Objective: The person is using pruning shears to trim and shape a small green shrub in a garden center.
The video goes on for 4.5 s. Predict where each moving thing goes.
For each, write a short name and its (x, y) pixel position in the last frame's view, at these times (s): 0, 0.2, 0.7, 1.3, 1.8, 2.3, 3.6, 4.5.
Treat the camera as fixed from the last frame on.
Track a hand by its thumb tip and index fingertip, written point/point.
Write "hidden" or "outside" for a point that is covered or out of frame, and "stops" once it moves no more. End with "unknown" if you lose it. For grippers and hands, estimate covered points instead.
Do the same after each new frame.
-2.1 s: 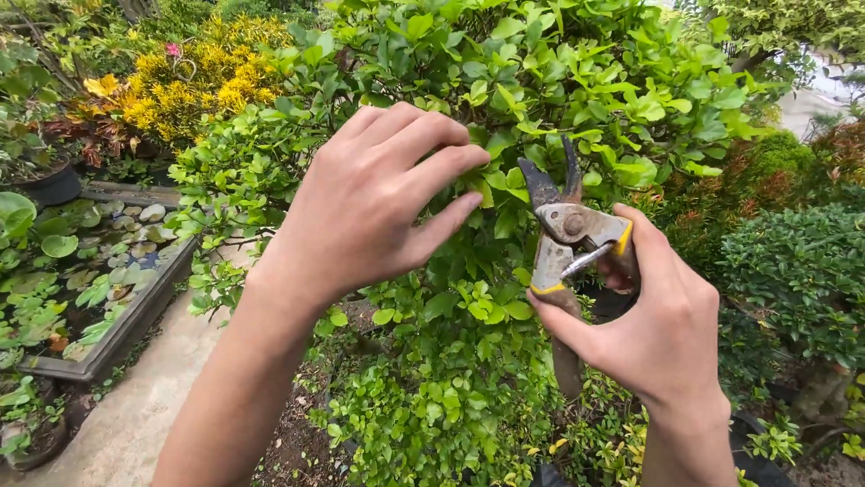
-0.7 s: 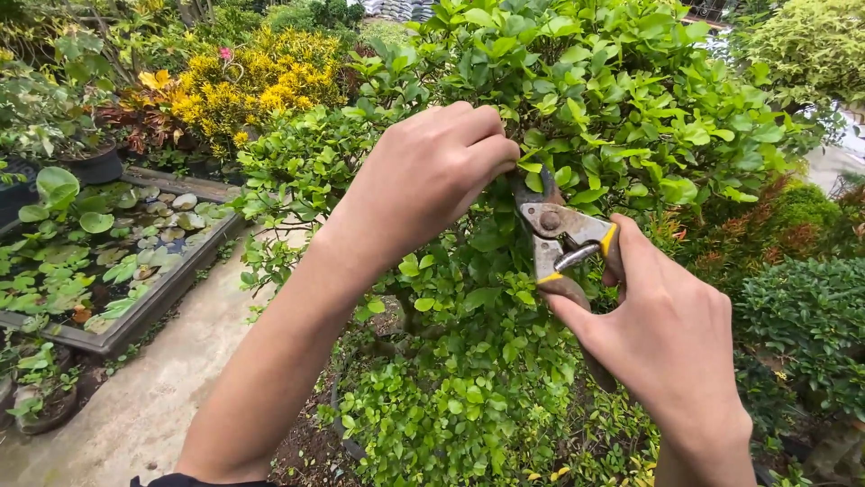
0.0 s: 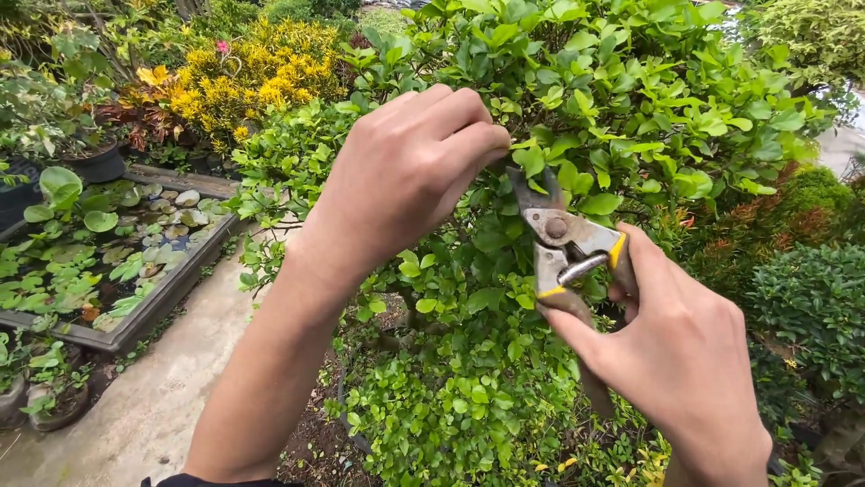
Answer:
pruning shears with yellow-trimmed handles: (569, 254) (592, 281) (584, 228) (592, 234) (740, 278) (735, 338) (623, 380) (606, 415)
left hand: (488, 135)/(487, 142) (448, 185)/(442, 184) (468, 78)/(490, 32) (490, 23)/(504, 22) outside (694, 185)/(688, 184) (668, 439)/(599, 356) (537, 409)/(548, 404)
right hand: (557, 314)/(606, 246) (561, 336)/(619, 261) (549, 288)/(615, 243) (556, 299)/(622, 219) (666, 318)/(769, 242) (696, 363)/(733, 302) (613, 410)/(596, 381) (590, 439)/(596, 405)

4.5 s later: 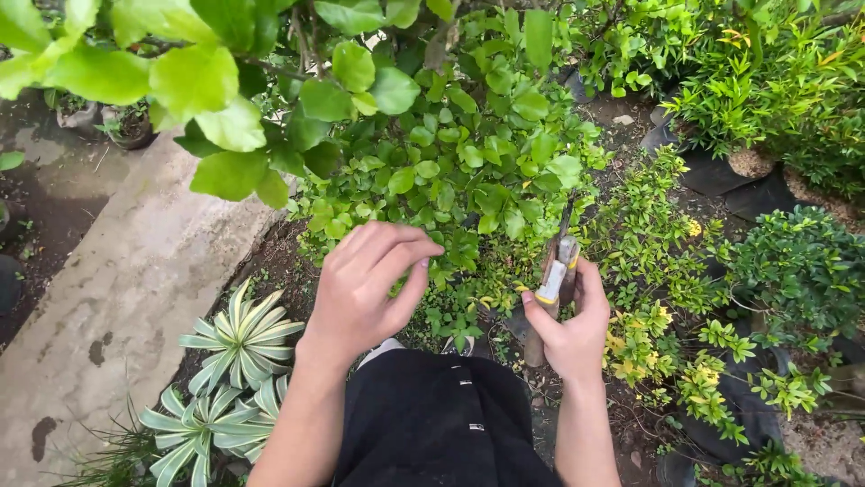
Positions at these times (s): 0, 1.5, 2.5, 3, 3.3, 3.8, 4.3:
pruning shears with yellow-trimmed handles: (558, 277) (559, 285) (550, 238) (553, 240) (562, 250) (552, 270) (543, 246)
left hand: (422, 256)/(440, 254) (528, 156)/(538, 129) (564, 171)/(574, 172) (570, 165)/(580, 166) (575, 147)/(596, 141) (533, 198)/(545, 160) (580, 173)/(574, 163)
right hand: (524, 295)/(554, 263) (536, 309)/(570, 273) (539, 276)/(569, 244) (538, 269)/(550, 249) (541, 278)/(563, 259) (528, 300)/(553, 283) (520, 273)/(538, 261)

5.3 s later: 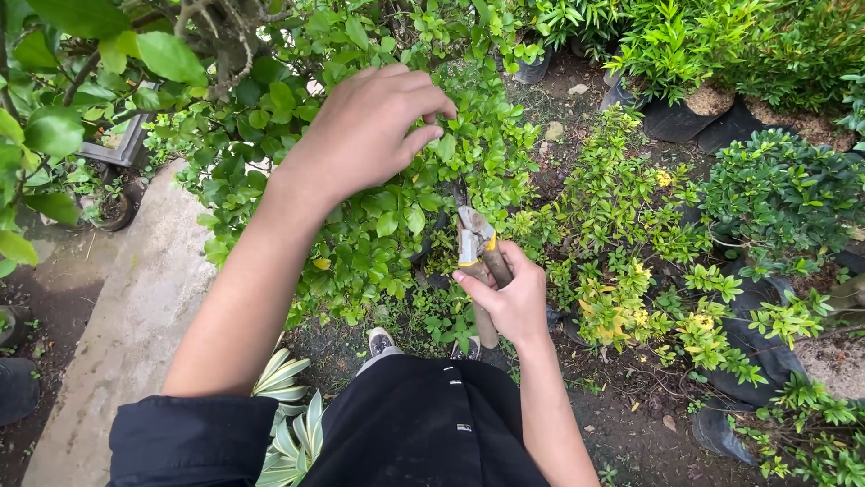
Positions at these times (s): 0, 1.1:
pruning shears with yellow-trimmed handles: (477, 245) (453, 277)
left hand: (441, 142)/(451, 118) (385, 234)/(387, 234)
right hand: (458, 275)/(478, 260) (463, 307)/(447, 305)

